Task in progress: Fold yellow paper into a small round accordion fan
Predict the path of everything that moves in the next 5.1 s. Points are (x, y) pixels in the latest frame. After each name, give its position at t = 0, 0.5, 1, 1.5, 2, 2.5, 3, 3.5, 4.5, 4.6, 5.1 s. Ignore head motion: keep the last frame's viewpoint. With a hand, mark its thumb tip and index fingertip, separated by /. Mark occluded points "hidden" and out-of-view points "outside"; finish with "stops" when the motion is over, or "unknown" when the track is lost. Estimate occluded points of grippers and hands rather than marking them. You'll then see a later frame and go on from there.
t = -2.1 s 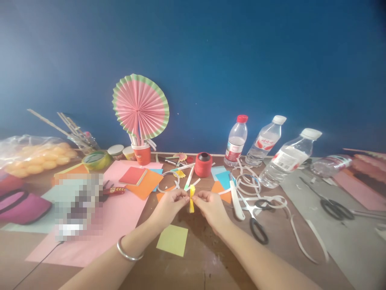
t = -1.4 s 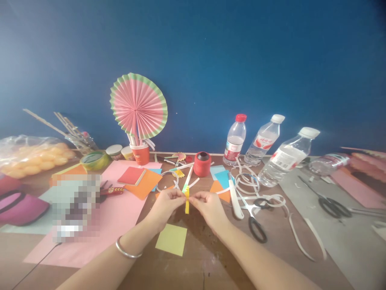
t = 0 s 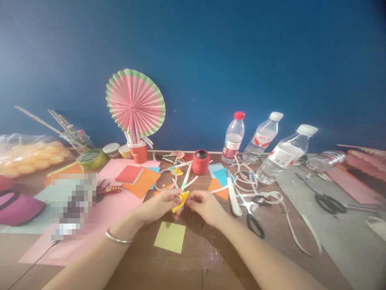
pleated yellow paper strip: (182, 202) (181, 231) (177, 228) (178, 214) (180, 212) (181, 210) (179, 213) (180, 213) (183, 206) (184, 206) (189, 207)
left hand: (186, 200)/(183, 211) (177, 226)/(178, 232) (175, 218)/(174, 226) (181, 209)/(181, 215) (180, 208)/(181, 213) (183, 205)/(182, 207) (183, 206)/(181, 211) (182, 194)/(180, 199) (184, 201)/(184, 208) (185, 201)/(184, 207) (186, 205)/(185, 207)
right hand: (188, 202)/(189, 207) (186, 220)/(186, 224) (183, 229)/(185, 226) (190, 212)/(188, 214) (189, 209)/(188, 213) (188, 209)/(188, 215) (189, 211)/(189, 215) (189, 212)/(191, 216) (189, 206)/(191, 211) (189, 206)/(191, 212) (194, 199)/(194, 210)

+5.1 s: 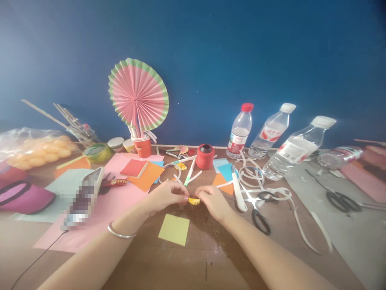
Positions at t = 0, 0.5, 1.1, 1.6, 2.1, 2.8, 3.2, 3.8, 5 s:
pleated yellow paper strip: (193, 201) (193, 202) (188, 190) (188, 189) (187, 188) (193, 207) (193, 204) (190, 185) (192, 194)
left hand: (189, 199)/(189, 200) (189, 199)/(189, 201) (186, 189)/(184, 191) (185, 188)/(182, 192) (184, 188)/(182, 190) (188, 202)/(188, 206) (185, 202)/(187, 206) (185, 186)/(184, 189) (188, 189)/(185, 197)
right hand: (198, 193)/(197, 204) (195, 198)/(196, 206) (193, 197)/(192, 204) (193, 198)/(191, 204) (194, 199)/(192, 204) (198, 191)/(196, 196) (193, 196)/(192, 205) (192, 200)/(193, 209) (193, 204)/(197, 212)

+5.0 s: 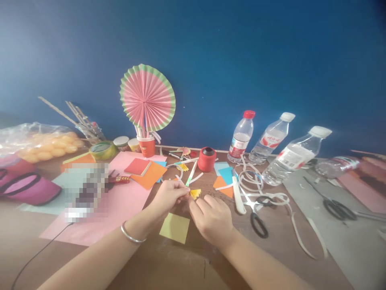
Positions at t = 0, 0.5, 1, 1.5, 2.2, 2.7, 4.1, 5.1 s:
pleated yellow paper strip: (194, 194) (193, 185) (203, 192) (202, 195) (200, 195) (201, 192) (198, 191) (198, 190)
right hand: (194, 203)/(198, 212) (198, 196)/(196, 195) (198, 192)/(197, 196) (197, 197)/(197, 198) (198, 196)/(196, 198) (199, 195)/(198, 193) (204, 194)/(203, 196) (201, 195)/(199, 197)

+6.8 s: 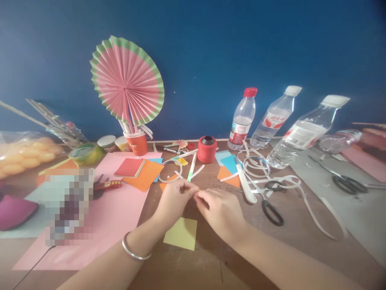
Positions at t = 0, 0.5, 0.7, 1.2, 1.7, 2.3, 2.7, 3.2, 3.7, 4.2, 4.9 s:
pleated yellow paper strip: (199, 194) (199, 191) (198, 189) (197, 186) (194, 202) (201, 201) (198, 189) (205, 189) (209, 193) (197, 198) (192, 196)
left hand: (196, 189)/(197, 193) (192, 183)/(190, 189) (190, 183)/(188, 190) (187, 185)/(183, 193) (193, 191)/(193, 193) (197, 191)/(195, 192) (193, 186)/(194, 186) (196, 189)/(194, 192) (198, 191)/(196, 193) (199, 192)/(196, 194) (197, 187)/(195, 191)
right hand: (201, 196)/(203, 205) (202, 206)/(194, 205) (202, 206)/(193, 207) (195, 204)/(200, 205) (202, 194)/(206, 197) (214, 177)/(213, 172) (197, 192)/(196, 189) (203, 191)/(201, 192) (204, 192)/(204, 198) (204, 197)/(205, 203) (204, 190)/(199, 189)

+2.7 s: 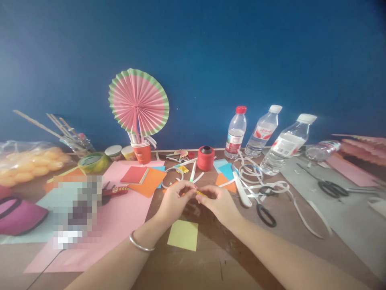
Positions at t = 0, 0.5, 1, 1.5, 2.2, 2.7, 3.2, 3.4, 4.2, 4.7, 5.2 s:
pleated yellow paper strip: (199, 193) (206, 193) (209, 197) (198, 201) (194, 199) (195, 198) (195, 198) (195, 198) (203, 200) (200, 196) (199, 193)
left hand: (194, 191)/(195, 191) (198, 193)/(196, 196) (199, 194)/(197, 197) (200, 196)/(197, 198) (198, 191)/(196, 195) (199, 192)/(197, 196) (198, 192)/(196, 197) (198, 192)/(196, 196) (200, 197)/(200, 199) (199, 195)/(198, 196) (197, 190)/(196, 191)
right hand: (198, 195)/(197, 194) (203, 195)/(202, 196) (205, 196)/(204, 201) (205, 201)/(205, 206) (205, 194)/(200, 193) (200, 198)/(199, 194) (200, 200)/(199, 195) (204, 194)/(200, 195) (202, 192)/(200, 192) (206, 193)/(203, 195) (204, 198)/(201, 201)

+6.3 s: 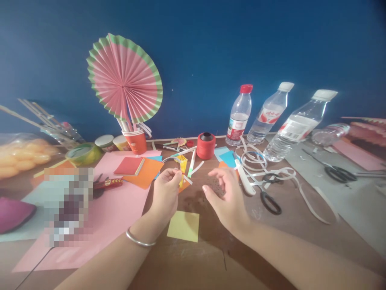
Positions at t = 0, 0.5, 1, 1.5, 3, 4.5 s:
pleated yellow paper strip: (182, 171) (201, 180) (203, 181) (204, 184) (200, 190) (199, 189)
left hand: (182, 173)/(180, 176) (193, 187)/(193, 188) (193, 187)/(195, 187) (194, 186)/(196, 187) (198, 186)/(197, 183) (197, 183)/(189, 183)
right hand: (206, 188)/(207, 178) (201, 189)/(197, 194) (202, 187)/(204, 190) (201, 184)/(201, 186) stops

